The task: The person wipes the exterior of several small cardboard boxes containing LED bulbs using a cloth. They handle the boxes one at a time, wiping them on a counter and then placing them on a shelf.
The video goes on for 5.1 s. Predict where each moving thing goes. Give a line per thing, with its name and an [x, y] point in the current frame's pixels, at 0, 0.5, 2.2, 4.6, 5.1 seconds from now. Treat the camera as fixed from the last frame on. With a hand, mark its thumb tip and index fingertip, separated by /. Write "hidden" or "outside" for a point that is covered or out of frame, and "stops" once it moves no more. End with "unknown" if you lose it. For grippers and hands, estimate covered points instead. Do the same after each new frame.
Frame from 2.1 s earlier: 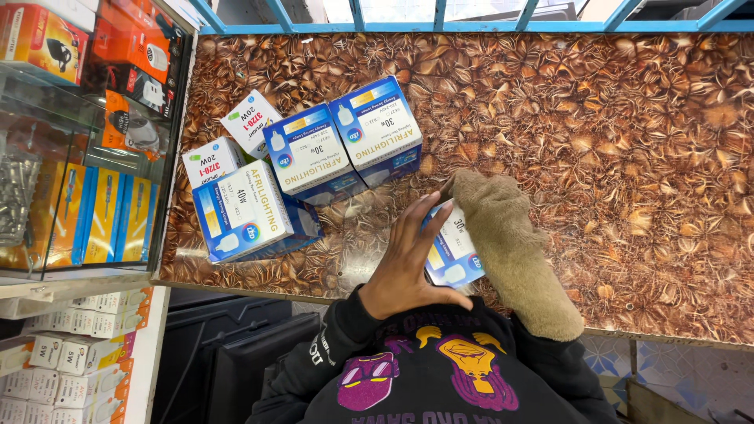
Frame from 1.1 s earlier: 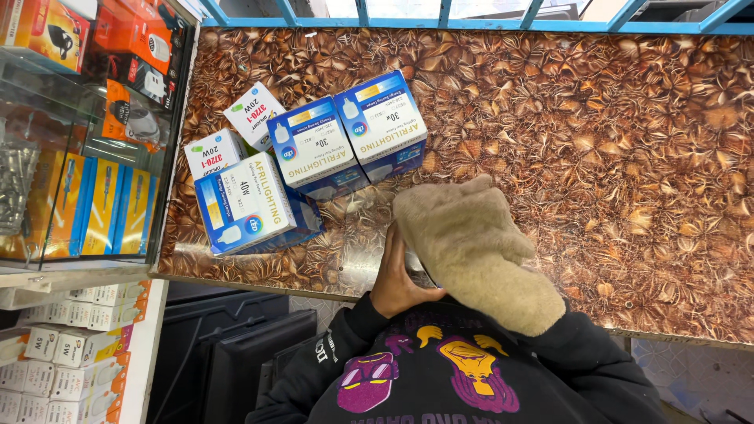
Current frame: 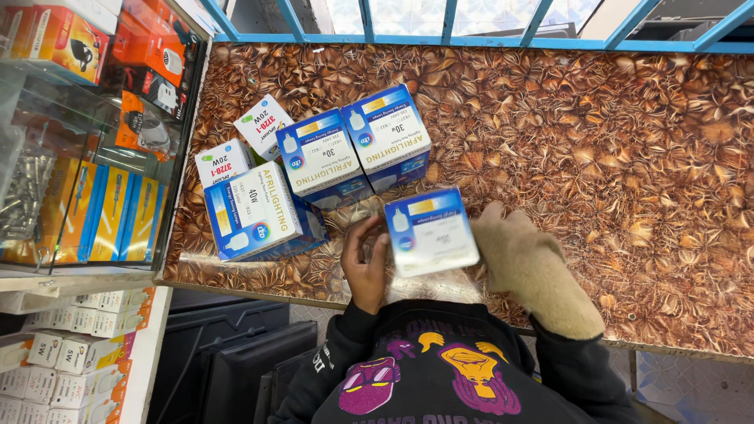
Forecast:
olive-brown cloth: [530, 265] [491, 225] outside hidden hidden
blue 30W bulb box: [430, 236] [431, 247] [446, 212] stops
left hand: [385, 237]/[373, 215] [448, 264]/[418, 213] [294, 353]/[288, 332] unknown
right hand: [482, 259]/[485, 230] [467, 241]/[476, 218] [325, 323]/[316, 321] unknown

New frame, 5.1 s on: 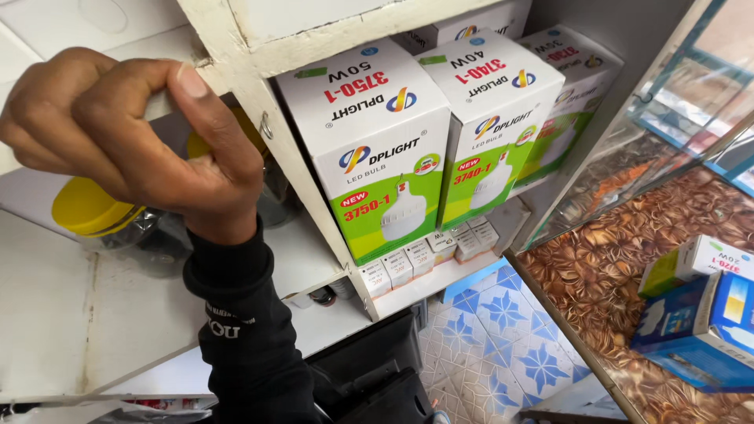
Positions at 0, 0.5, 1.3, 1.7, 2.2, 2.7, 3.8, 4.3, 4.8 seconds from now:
olive-brown cloth: hidden [279, 31] outside outside [486, 68] outside hidden hidden hidden
left hand: [167, 83]/[163, 79] [173, 89]/[170, 84] [168, 166]/[170, 154] [164, 154]/[160, 141] [161, 149]/[162, 135] [179, 144]/[173, 126] unknown

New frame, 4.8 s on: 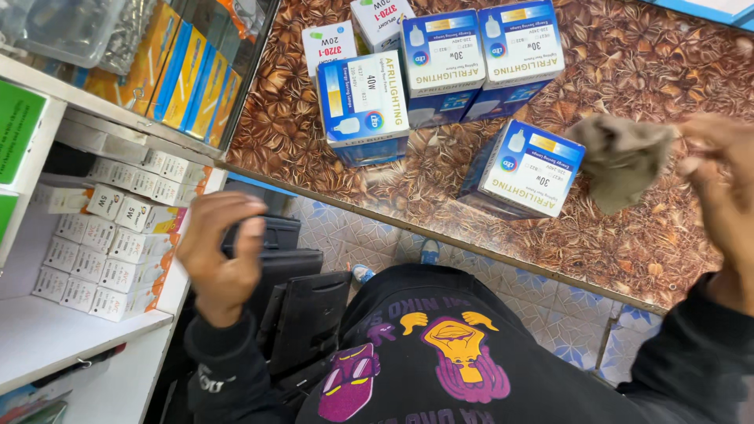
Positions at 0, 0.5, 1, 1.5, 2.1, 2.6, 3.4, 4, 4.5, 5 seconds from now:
blue 40W bulb box: [364, 106] [364, 106] [364, 106] [364, 106] [364, 106] [364, 106] [364, 106] [364, 106] [360, 102] [359, 126]
left hand: [250, 221]/[255, 215] [417, 232]/[423, 229] [457, 261]/[462, 256] [517, 194]/[475, 190] [501, 171]/[480, 188] [494, 167]/[478, 186] [405, 238]/[407, 247] [395, 189]/[401, 185] [429, 129]/[375, 90] [378, 171]/[371, 130]

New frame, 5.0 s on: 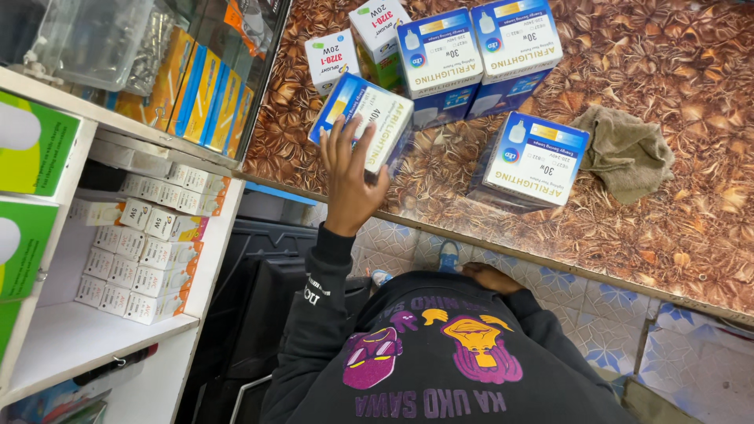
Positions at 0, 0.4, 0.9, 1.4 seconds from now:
left hand: [382, 168]/[373, 127] [337, 175]/[341, 164] [342, 177]/[306, 149] [360, 197]/[295, 124]
right hand: [460, 268]/[458, 271] [488, 292]/[489, 289] [478, 293]/[471, 272] [467, 275]/[459, 268]

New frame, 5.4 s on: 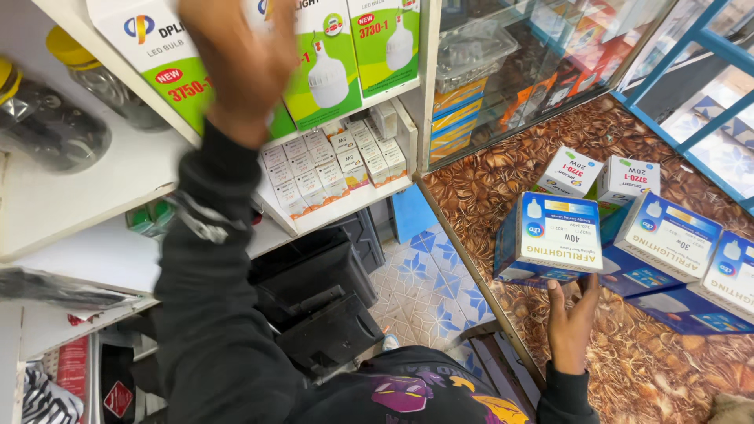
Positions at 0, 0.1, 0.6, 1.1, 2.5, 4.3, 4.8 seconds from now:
blue 40W bulb box: [550, 238] [551, 239] [551, 240] [579, 237] hidden hidden hidden
left hand: outside [420, 155]/[419, 149] [514, 285]/[505, 231] [517, 319]/[509, 258] outside outside [223, 22]/outside
right hand: [555, 284]/[597, 270] [554, 286]/[594, 272] [548, 290]/[584, 275] [575, 305]/[599, 285] [513, 320]/[520, 293] unknown

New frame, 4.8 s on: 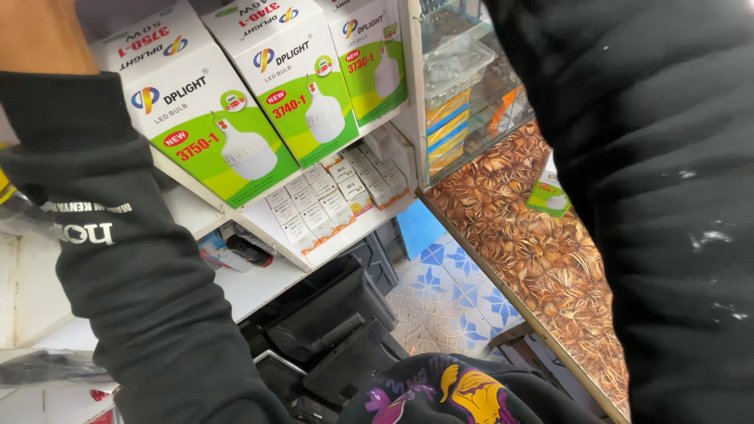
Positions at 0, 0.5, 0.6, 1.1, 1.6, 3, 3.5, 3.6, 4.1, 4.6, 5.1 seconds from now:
blue 30W bulb box: outside outside outside outside outside outside outside outside outside [747, 261] [634, 243]
left hand: [223, 92]/[143, 46] [275, 85]/[219, 35] [294, 85]/[245, 36] [360, 130]/[341, 91] [370, 140]/[359, 104] [478, 170]/[501, 140] [476, 174]/[498, 149] [475, 176]/[498, 151] [578, 161]/[630, 121] [445, 183]/[474, 140] [525, 351]/[506, 226]

